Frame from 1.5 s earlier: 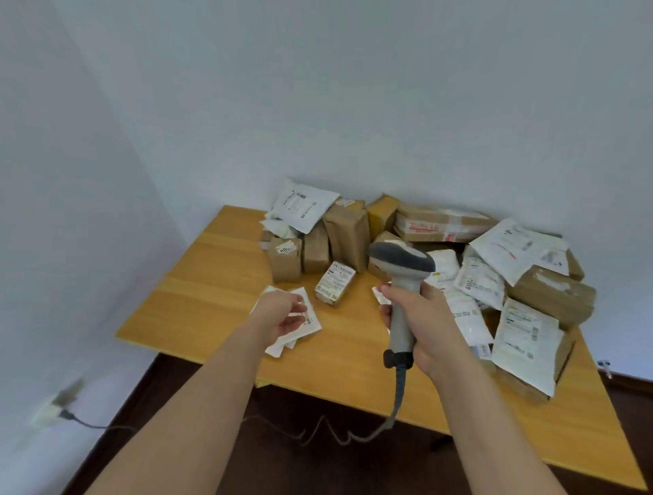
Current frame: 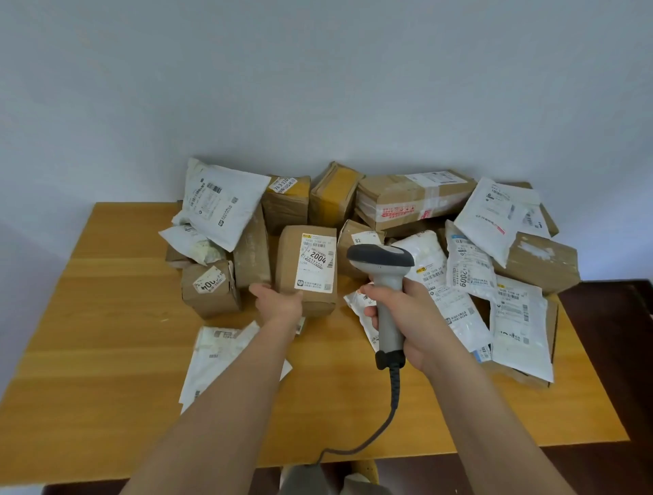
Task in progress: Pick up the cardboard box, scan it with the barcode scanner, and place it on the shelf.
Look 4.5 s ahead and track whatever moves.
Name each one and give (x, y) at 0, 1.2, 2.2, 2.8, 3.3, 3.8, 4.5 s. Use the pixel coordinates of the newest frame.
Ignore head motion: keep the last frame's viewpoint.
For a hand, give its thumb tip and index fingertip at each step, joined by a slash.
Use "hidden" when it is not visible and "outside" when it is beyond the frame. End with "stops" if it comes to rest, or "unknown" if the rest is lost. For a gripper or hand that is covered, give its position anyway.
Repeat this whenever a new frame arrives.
gray handheld barcode scanner: (386, 278) (445, 314) (493, 325) (546, 370) outside hidden hidden
brown cardboard box labeled 2004: (307, 267) (337, 326) (339, 324) (351, 337) outside hidden hidden
left hand: (302, 294)/(272, 286) (334, 348)/(310, 351) (335, 345)/(317, 346) (347, 359)/(324, 359) outside unknown
right hand: (361, 288)/(364, 282) (429, 307)/(421, 314) (473, 310)/(457, 317) (530, 358)/(504, 357) outside unknown

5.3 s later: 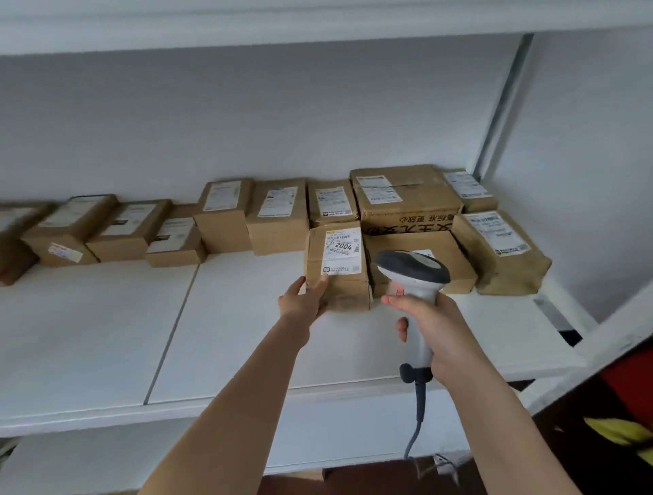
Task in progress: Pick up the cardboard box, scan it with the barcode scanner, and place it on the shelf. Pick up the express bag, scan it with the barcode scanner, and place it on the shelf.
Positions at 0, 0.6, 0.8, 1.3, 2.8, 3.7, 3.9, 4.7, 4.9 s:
gray handheld barcode scanner: (416, 291) (577, 405) outside hidden hidden outside outside outside outside
left hand: (326, 275)/(313, 278) (424, 336)/(431, 341) (547, 381)/(563, 394) outside outside outside outside outside outside
right hand: (385, 295)/(392, 299) (528, 393)/(533, 389) outside unknown

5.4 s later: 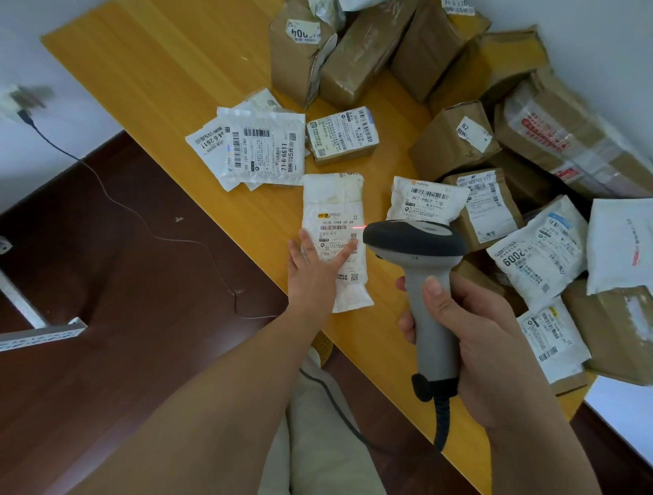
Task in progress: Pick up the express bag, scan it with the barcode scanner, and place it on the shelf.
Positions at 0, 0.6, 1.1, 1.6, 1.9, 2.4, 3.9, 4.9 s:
gray handheld barcode scanner: (424, 270) (434, 280) (404, 287) (102, 441) outside outside outside (465, 305)
long white express bag: (336, 240) (336, 242) (309, 254) (23, 394) outside outside outside hidden
left hand: (330, 273)/(346, 234) (331, 276)/(347, 234) (313, 274)/(284, 266) (94, 395)/(89, 378) outside outside outside (344, 251)/(357, 232)
right hand: (430, 281)/(398, 278) (439, 295)/(405, 287) (375, 296)/(373, 284) (69, 467)/(90, 422) outside outside outside (447, 296)/(449, 288)

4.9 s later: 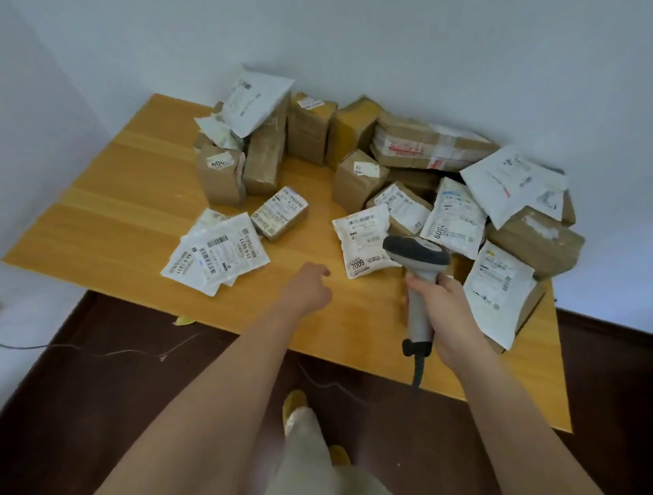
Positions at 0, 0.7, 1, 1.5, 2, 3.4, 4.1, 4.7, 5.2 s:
gray handheld barcode scanner: (419, 270) (400, 263) (385, 258) (381, 262) (390, 259) (409, 252) (423, 266) (310, 382) outside
small white express bag labeled 7009: (365, 241) (337, 273) (323, 283) (332, 282) (333, 281) (335, 278) (334, 285) (248, 372) outside
left hand: (327, 287)/(328, 269) (348, 290)/(347, 280) (336, 303)/(321, 282) (322, 315)/(328, 282) (331, 313)/(341, 283) (335, 300)/(328, 290) (336, 310)/(319, 292) (259, 412)/(238, 405) outside
right hand: (405, 271)/(405, 267) (389, 260)/(389, 262) (376, 259)/(373, 266) (381, 256)/(371, 263) (389, 251)/(379, 257) (405, 244)/(393, 259) (420, 259)/(408, 268) (296, 413)/(297, 387) outside

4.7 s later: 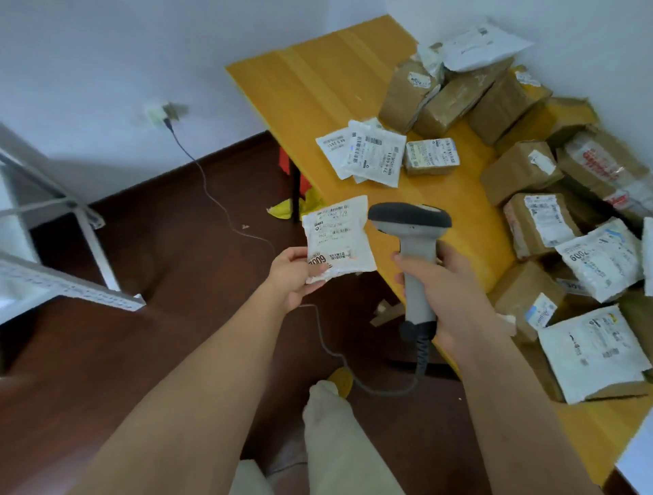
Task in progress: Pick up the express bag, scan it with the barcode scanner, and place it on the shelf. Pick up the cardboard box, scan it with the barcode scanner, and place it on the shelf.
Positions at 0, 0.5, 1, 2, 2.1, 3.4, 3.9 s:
gray handheld barcode scanner: (416, 243) outside outside outside outside (495, 227) (538, 174)
small white express bag labeled 7009: (338, 239) outside outside outside stops
left hand: (328, 269)/(316, 254) outside outside outside outside (368, 198)/(367, 201) (422, 176)/(422, 155)
right hand: (391, 255)/(401, 242) outside outside outside outside (460, 224)/(487, 221) (512, 174)/(527, 171)

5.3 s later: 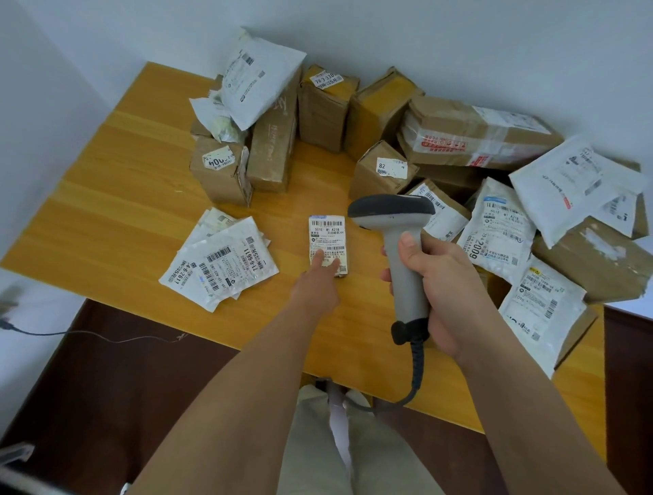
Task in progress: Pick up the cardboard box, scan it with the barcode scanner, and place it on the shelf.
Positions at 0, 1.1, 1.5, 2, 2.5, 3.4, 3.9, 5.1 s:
gray handheld barcode scanner: (400, 237) (276, 378) outside hidden hidden hidden hidden hidden
small cardboard box covered by a white label: (328, 244) (200, 428) outside hidden hidden hidden hidden hidden
left hand: (325, 291)/(335, 256) (227, 399)/(229, 399) outside unknown
right hand: (397, 233)/(382, 237) (259, 407)/(264, 385) outside unknown

